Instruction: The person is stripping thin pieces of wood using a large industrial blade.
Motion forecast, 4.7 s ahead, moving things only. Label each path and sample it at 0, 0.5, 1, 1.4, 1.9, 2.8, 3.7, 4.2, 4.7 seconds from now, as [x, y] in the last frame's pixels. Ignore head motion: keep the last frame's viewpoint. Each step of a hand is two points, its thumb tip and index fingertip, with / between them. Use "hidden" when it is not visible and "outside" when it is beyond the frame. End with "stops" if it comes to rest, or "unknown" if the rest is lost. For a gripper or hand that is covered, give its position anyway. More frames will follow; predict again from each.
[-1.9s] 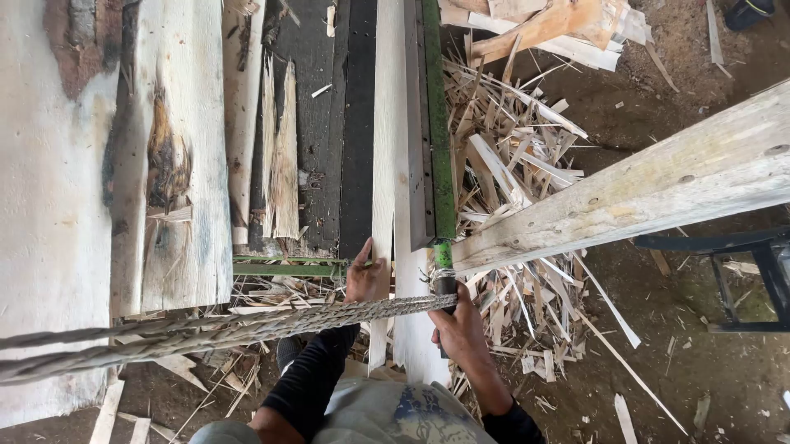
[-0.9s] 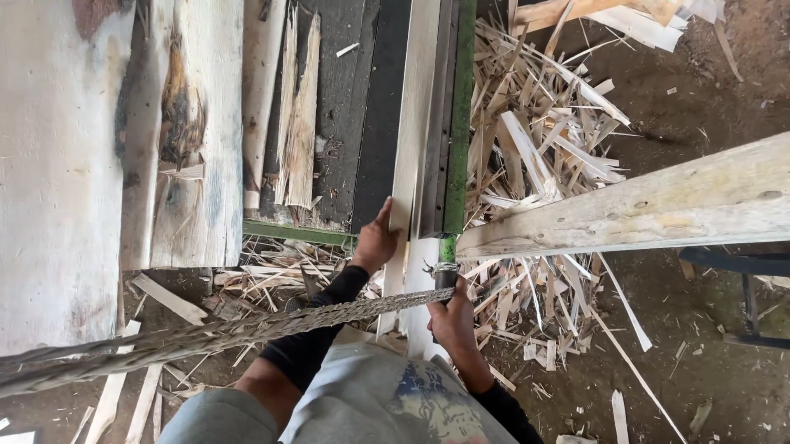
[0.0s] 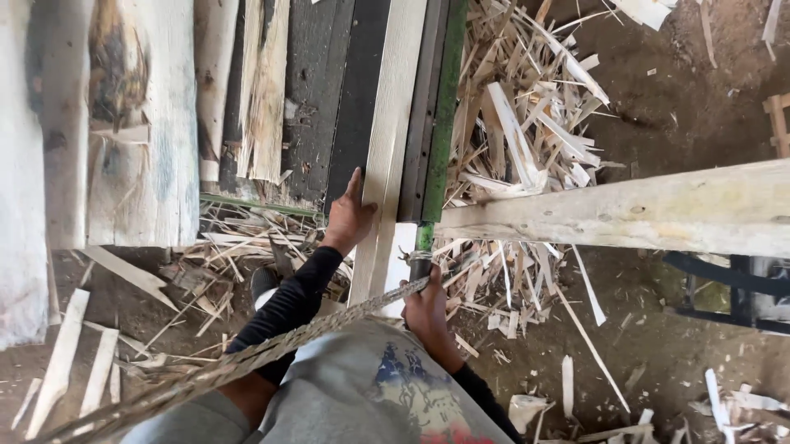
green lever blade with black handle: [436, 142] [447, 154] [466, 160] [466, 160] [466, 160] [462, 169] [449, 127] [447, 135] [447, 141]
narrow pale veneer strip: [393, 142] [376, 144] [379, 153] [383, 147] [360, 128] [162, 128] [161, 67] [173, 185] [154, 205]
left hand: [374, 206]/[353, 166] [368, 193]/[370, 186] [364, 197]/[376, 196] [387, 186]/[366, 179] [368, 118]/[369, 101] [260, 130]/[262, 129] [253, 162]/[250, 151] [116, 224]/[90, 194] [210, 175]/[231, 172]
right hand: [408, 285]/[419, 266] [422, 289]/[423, 272] [378, 290]/[369, 281] [371, 279]/[372, 273] [379, 295]/[377, 290] [432, 315]/[450, 279] [413, 296]/[440, 273] [418, 301]/[444, 274] [425, 305]/[448, 277]

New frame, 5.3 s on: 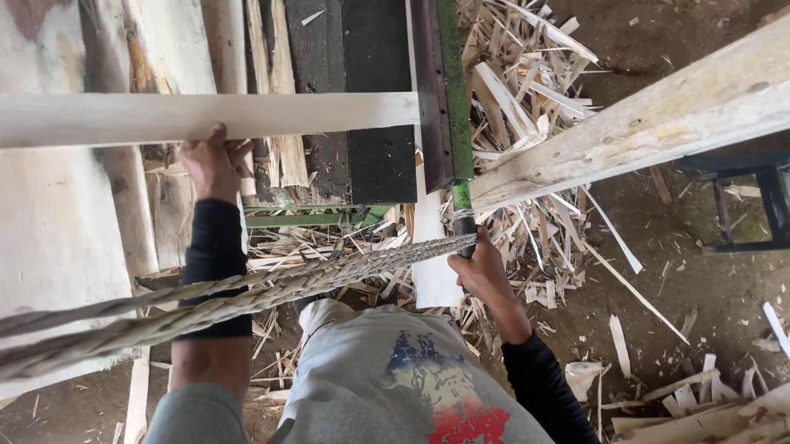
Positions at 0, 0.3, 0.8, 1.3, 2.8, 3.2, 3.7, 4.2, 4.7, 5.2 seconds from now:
green lever blade with black handle: [449, 111] [464, 125] [445, 128] [470, 134] [448, 81] [448, 81] [448, 81] [448, 81] [454, 86] [440, 104]
narrow pale veneer strip: [185, 118] [212, 116] [205, 117] [178, 143] [44, 136] stops
wide veneer sheet with yellow-stained edge: [427, 203] [427, 203] [427, 203] [427, 203] [468, 140] [508, 65] [351, 83] [339, 107] [327, 109] [324, 133]
left hand: [218, 124]/[222, 125] [222, 122]/[224, 117] [209, 129]/[211, 122] [88, 132]/[63, 121] [309, 229]/[308, 201] [416, 130]/[407, 101] [334, 151]/[336, 127] [325, 192]/[314, 158] [311, 199]/[299, 165] [276, 182]/[289, 161]
right hand: [454, 259]/[468, 235] [472, 259]/[483, 233] [442, 258]/[456, 240] [493, 251]/[468, 232] [469, 255]/[474, 247] [524, 157]/[532, 160] [398, 177]/[385, 155] [488, 224]/[481, 216] [460, 255]/[462, 228] [468, 248]/[441, 236]

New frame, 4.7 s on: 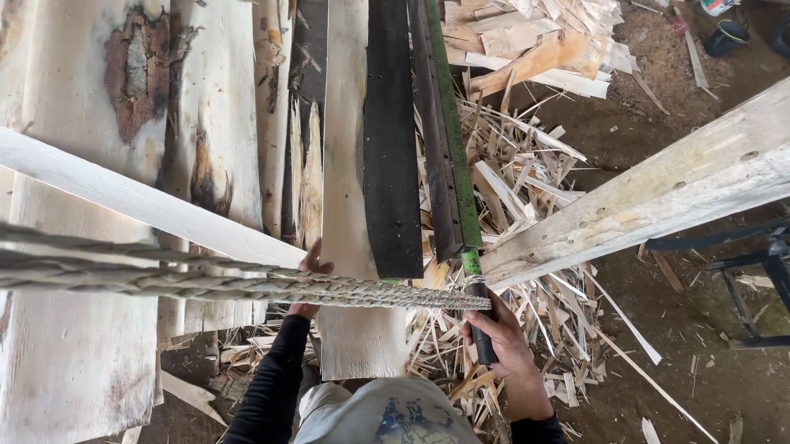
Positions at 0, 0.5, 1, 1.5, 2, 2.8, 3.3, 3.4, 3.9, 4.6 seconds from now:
green lever blade with black handle: [452, 166] [441, 181] stops
wide veneer sheet with yellow-stained edge: [347, 191] [343, 211] [311, 196] [278, 218] [167, 289] [236, 214] [393, 204] [386, 204] [386, 225] [375, 217]
left hand: [331, 268]/[321, 238] [300, 254]/[312, 236] [255, 282]/[260, 271] outside [43, 345]/[18, 333] [169, 166]/[176, 134] [376, 317]/[379, 300] [369, 314]/[370, 295] [359, 349]/[350, 325] [302, 330]/[299, 311]
right hand: [469, 313]/[470, 289] [477, 309]/[451, 299] [362, 307]/[377, 282] [281, 218]/[288, 213] [178, 325]/[160, 317] [333, 289]/[334, 277] [408, 280]/[407, 280] [405, 290]/[403, 280] [421, 293]/[417, 290] [370, 305]/[362, 275]

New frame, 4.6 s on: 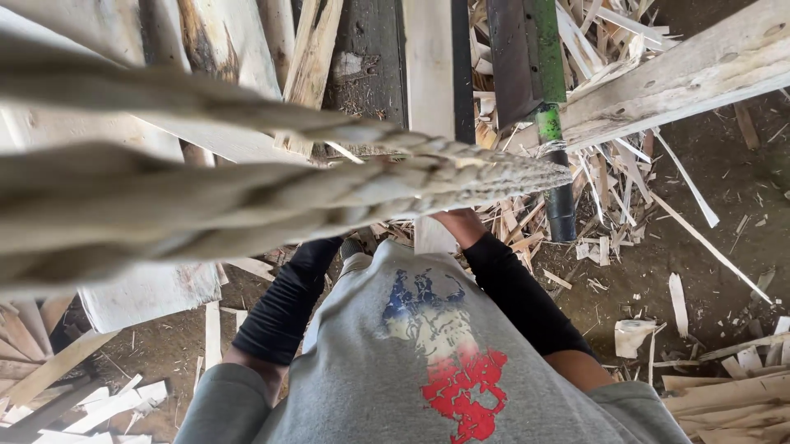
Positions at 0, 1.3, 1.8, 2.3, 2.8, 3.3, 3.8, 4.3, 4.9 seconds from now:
green lever blade with black handle: [533, 80] [533, 80] [533, 80] [547, 29] [557, 25] [544, 24] [536, 32] [523, 45] [520, 51]
wide veneer sheet with yellow-stained edge: [430, 92] [443, 53] [471, 57] [428, 78] [444, 83] [456, 83] [456, 83] [458, 87] [456, 77]
left hand: [347, 224]/[342, 204] [464, 160]/[454, 134] [451, 153]/[448, 122] [425, 204]/[429, 198] [436, 215]/[428, 213] [443, 217]/[445, 193] [439, 182]/[432, 154] [453, 174]/[436, 143] [446, 131]/[429, 100]
right hand: [425, 199]/[415, 165] [463, 221]/[467, 205] [451, 238]/[469, 202] [575, 209]/[541, 197] [541, 216]/[549, 178] [530, 218]/[540, 182] [527, 218]/[538, 189] [521, 217]/[533, 192] [528, 223]/[541, 186]

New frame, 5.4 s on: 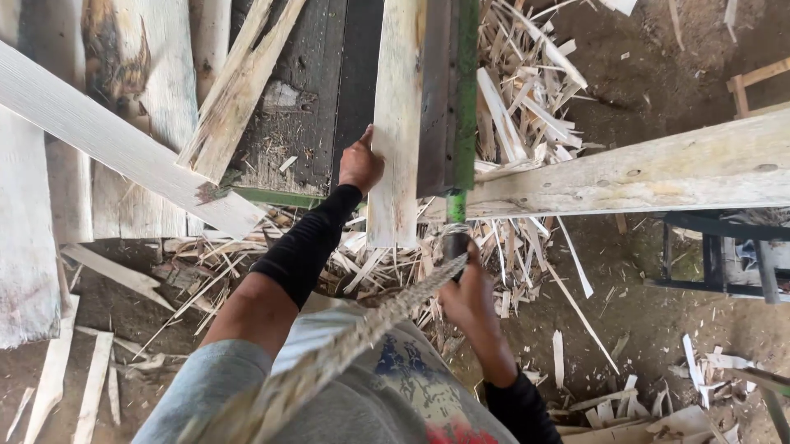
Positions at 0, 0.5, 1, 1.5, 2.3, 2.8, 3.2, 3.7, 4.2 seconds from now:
green lever blade with black handle: [454, 123] [431, 114] [454, 107] [468, 97] [462, 102] [457, 98] [457, 68] [458, 81] [469, 81]
wide veneer sheet with yellow-stained edge: [397, 117] [391, 107] [383, 93] [380, 90] [397, 87] [396, 80] [391, 42] [335, 87] [359, 91]
left hand: [378, 156]/[368, 124] [380, 155]/[368, 122] [369, 149]/[362, 141] [357, 177]/[361, 164] [386, 139]/[374, 112] [386, 135]/[375, 102] [361, 135]/[359, 104] [280, 174]/[318, 169] [332, 201]/[330, 183]
right hand: [439, 270]/[460, 238] [412, 266]/[429, 245] [433, 263]/[449, 240] [440, 255]/[453, 235] [440, 252]/[458, 223] [437, 257]/[452, 232] [433, 255]/[449, 230] [436, 257]/[446, 238] [440, 256]/[458, 233]

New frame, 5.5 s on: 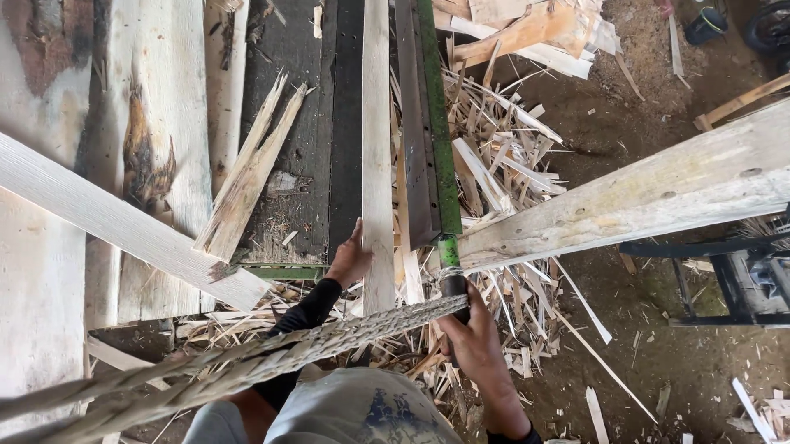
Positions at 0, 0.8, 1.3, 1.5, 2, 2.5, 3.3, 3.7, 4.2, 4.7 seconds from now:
green lever blade with black handle: [434, 154] [410, 165] [419, 165] [417, 161] [410, 172] [399, 182] [417, 193] [427, 199] stops
wide veneer sheet with yellow-stained edge: [377, 154] [380, 161] [379, 156] [382, 154] [378, 161] [380, 171] [354, 203] [354, 203] [335, 189] [314, 168]
left hand: [368, 254]/[354, 215] [370, 249]/[358, 214] [374, 217]/[362, 183] [375, 211]/[364, 177] [366, 206]/[358, 174] [378, 206]/[357, 175] [349, 239]/[352, 233] [346, 278]/[350, 275] [318, 328]/[324, 318] [277, 326]/[287, 307]
right hand: [440, 316]/[441, 292] [417, 317]/[433, 292] [430, 315]/[450, 283] [426, 316]/[450, 282] [421, 314]/[447, 281] [407, 326]/[423, 288] [419, 312]/[439, 282] [383, 292]/[382, 294] [407, 315]/[404, 313] [345, 307]/[341, 303]

